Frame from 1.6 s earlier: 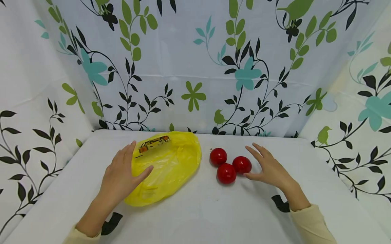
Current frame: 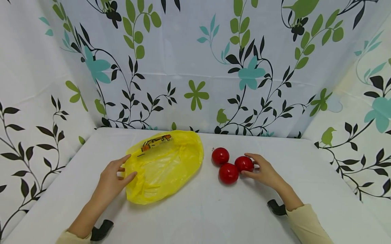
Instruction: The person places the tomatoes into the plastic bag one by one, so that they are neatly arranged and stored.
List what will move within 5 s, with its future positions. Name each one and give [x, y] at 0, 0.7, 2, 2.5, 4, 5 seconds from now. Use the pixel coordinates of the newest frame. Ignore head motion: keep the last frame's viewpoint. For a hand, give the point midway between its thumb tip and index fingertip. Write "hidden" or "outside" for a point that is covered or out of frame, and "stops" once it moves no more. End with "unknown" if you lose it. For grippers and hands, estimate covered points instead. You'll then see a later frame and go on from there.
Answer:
red tomato: [244, 165] [244, 165] [249, 160] [241, 157] [200, 154] [179, 160]
right hand: [240, 163] [240, 164] [243, 160] [236, 156] [196, 154] [174, 159]

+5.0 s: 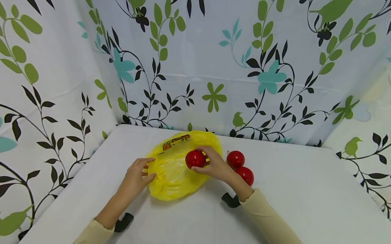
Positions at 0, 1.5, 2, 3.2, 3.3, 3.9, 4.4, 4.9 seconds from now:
red tomato: [195, 160] [175, 170] stops
right hand: [191, 159] [170, 168] [168, 171] [171, 170] [172, 170] [182, 166] [197, 165] [211, 164]

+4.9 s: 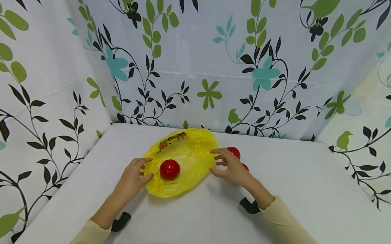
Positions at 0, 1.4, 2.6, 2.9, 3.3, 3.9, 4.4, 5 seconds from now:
red tomato: [244, 169] [239, 173] [240, 172] [240, 170] [234, 166] [223, 159] [209, 156] [197, 154]
right hand: [207, 161] [232, 168] [233, 169] [233, 168] [228, 164] [218, 157] [205, 155] [193, 151]

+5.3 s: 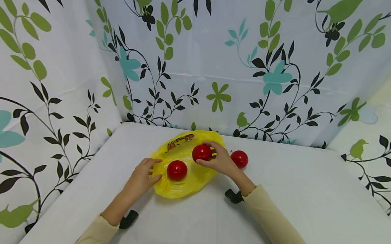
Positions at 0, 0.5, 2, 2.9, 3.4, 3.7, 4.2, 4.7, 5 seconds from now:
red tomato: [202, 154] [193, 152] [186, 155] stops
right hand: [197, 151] [188, 149] [181, 151] [183, 150] [192, 149] [196, 149] [214, 151] [228, 151] [232, 151]

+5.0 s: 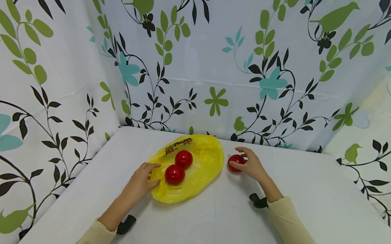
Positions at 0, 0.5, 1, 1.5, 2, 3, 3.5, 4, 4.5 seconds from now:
red tomato: [236, 163] [236, 163] [236, 162] [236, 163] [237, 160] [228, 158] [218, 157] [206, 162] [199, 169]
right hand: [229, 155] [230, 158] [230, 160] [230, 160] [231, 158] [223, 156] [212, 156] [200, 161] [193, 166]

